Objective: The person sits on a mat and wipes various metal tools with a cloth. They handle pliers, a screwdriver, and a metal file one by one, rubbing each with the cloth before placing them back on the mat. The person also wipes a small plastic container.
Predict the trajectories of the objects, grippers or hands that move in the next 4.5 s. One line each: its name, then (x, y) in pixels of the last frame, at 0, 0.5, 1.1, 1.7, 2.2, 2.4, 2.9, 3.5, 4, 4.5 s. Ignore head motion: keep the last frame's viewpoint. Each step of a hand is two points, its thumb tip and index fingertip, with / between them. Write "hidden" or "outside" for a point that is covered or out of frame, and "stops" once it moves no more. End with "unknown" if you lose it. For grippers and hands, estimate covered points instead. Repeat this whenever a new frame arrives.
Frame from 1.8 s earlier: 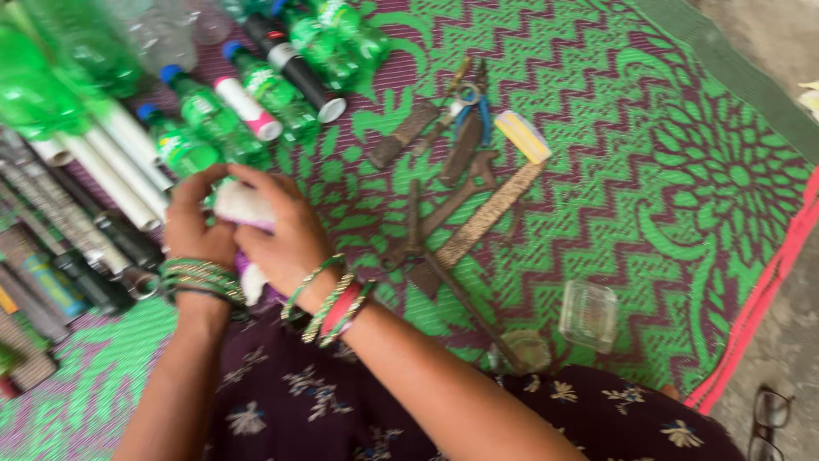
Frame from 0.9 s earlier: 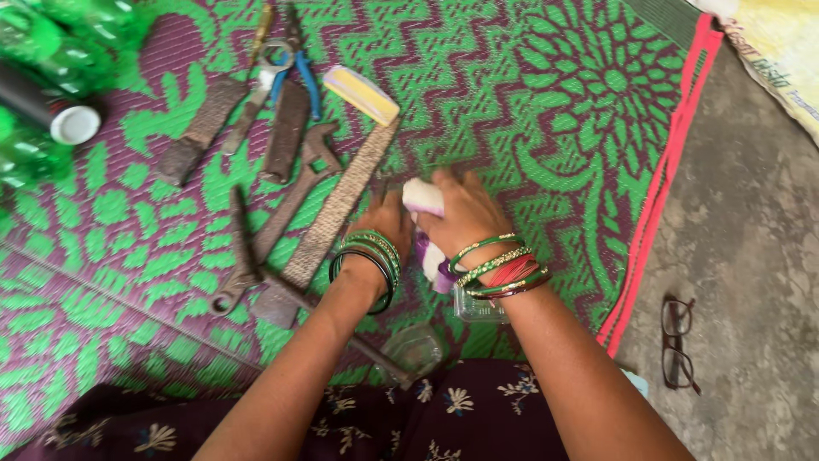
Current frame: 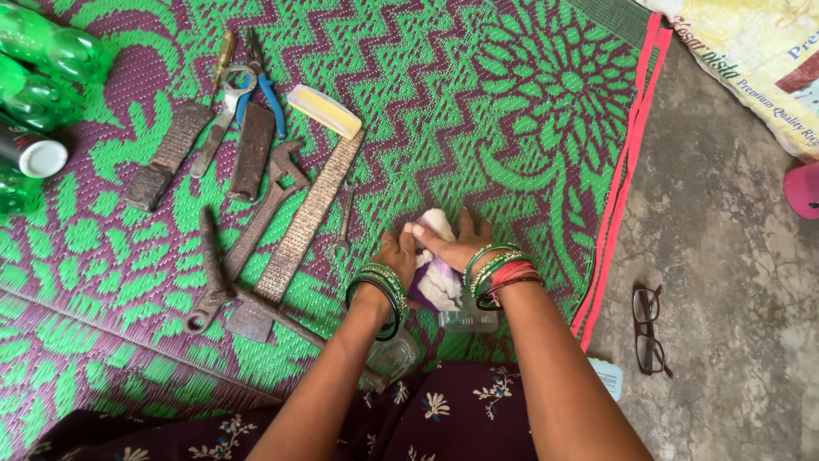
purple and white cloth: (435, 260) (367, 210) (377, 209) (375, 214) (365, 218) (362, 217) (355, 211) (269, 195) (297, 175) (278, 158)
clear rectangular plastic container: (468, 315) (382, 274) (384, 268) (391, 265) (397, 259) (389, 266) (375, 272) (300, 243) (289, 224) (248, 185)
small round clear plastic cup: (395, 355) (395, 355) (385, 349) (378, 335) (385, 336) (386, 316) (385, 255) (357, 207) hidden hidden
left hand: (408, 226)/(395, 238) (357, 213)/(335, 189) (380, 274)/(362, 196) (370, 275)/(360, 202) (364, 276)/(350, 204) (360, 277)/(345, 205) (347, 268)/(326, 205) (254, 243)/(240, 200) (279, 229)/(252, 172) (208, 195)/(174, 145)
right hand: (417, 232)/(468, 208) (390, 229)/(410, 223) (405, 359)/(402, 296) (386, 301)/(378, 287) (387, 298)/(384, 290) (386, 275)/(384, 263) (395, 230)/(391, 222) (391, 183)/(385, 164) (330, 179)/(329, 148) (336, 174)/(317, 115)

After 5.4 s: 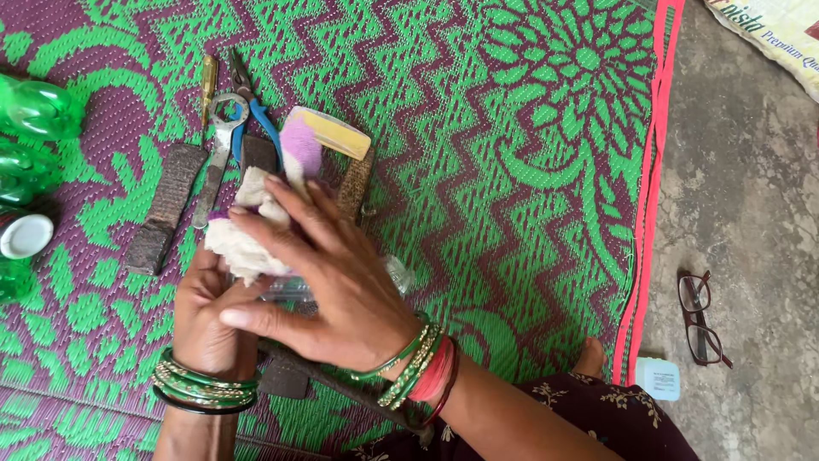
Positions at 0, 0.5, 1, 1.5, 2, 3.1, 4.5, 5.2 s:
purple and white cloth: (262, 220) (338, 226) (297, 226) (274, 226) (264, 249) (334, 208) (273, 217) (247, 236)
clear rectangular plastic container: (284, 284) (282, 243) (269, 258) (266, 262) hidden (282, 242) (250, 259) (238, 284)
left hand: (266, 271)/(248, 219) (301, 273)/(265, 214) (304, 286)/(272, 219) (311, 290)/(288, 237) (284, 277)/(260, 213) (295, 275)/(260, 216) (293, 284)/(260, 241) (294, 272)/(272, 231)
right hand: (248, 314)/(245, 219) (342, 212)/(333, 183) (317, 282)/(303, 264) (304, 277)/(287, 258) (294, 298)/(271, 270) (334, 204)/(327, 164) (302, 256)/(266, 211) (269, 278)/(223, 261)

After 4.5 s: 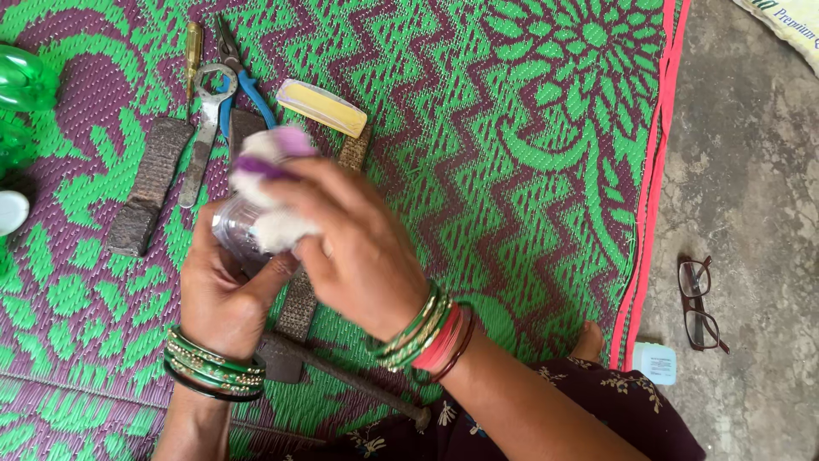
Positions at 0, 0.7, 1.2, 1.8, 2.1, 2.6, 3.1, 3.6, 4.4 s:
purple and white cloth: (273, 186) (244, 206) (255, 185) (249, 189) (272, 177) (242, 215) (305, 178) (251, 196) (316, 157)
clear rectangular plastic container: (246, 230) (233, 257) (233, 227) (234, 229) (249, 226) (238, 261) (253, 220) (237, 239) (250, 214)
left hand: (291, 259)/(257, 213) (292, 246)/(270, 202) (283, 253)/(247, 197) (294, 248)/(248, 184) (299, 244)/(262, 197) (286, 264)/(267, 213) (296, 256)/(261, 203) (286, 261)/(252, 196) (282, 238)/(257, 188)
right hand: (302, 229)/(265, 179) (268, 251)/(220, 231) (289, 228)/(228, 182) (280, 231)/(221, 196) (311, 223)/(251, 168) (286, 252)/(242, 248) (332, 212)/(283, 153) (279, 224)/(233, 189) (323, 201)/(299, 130)

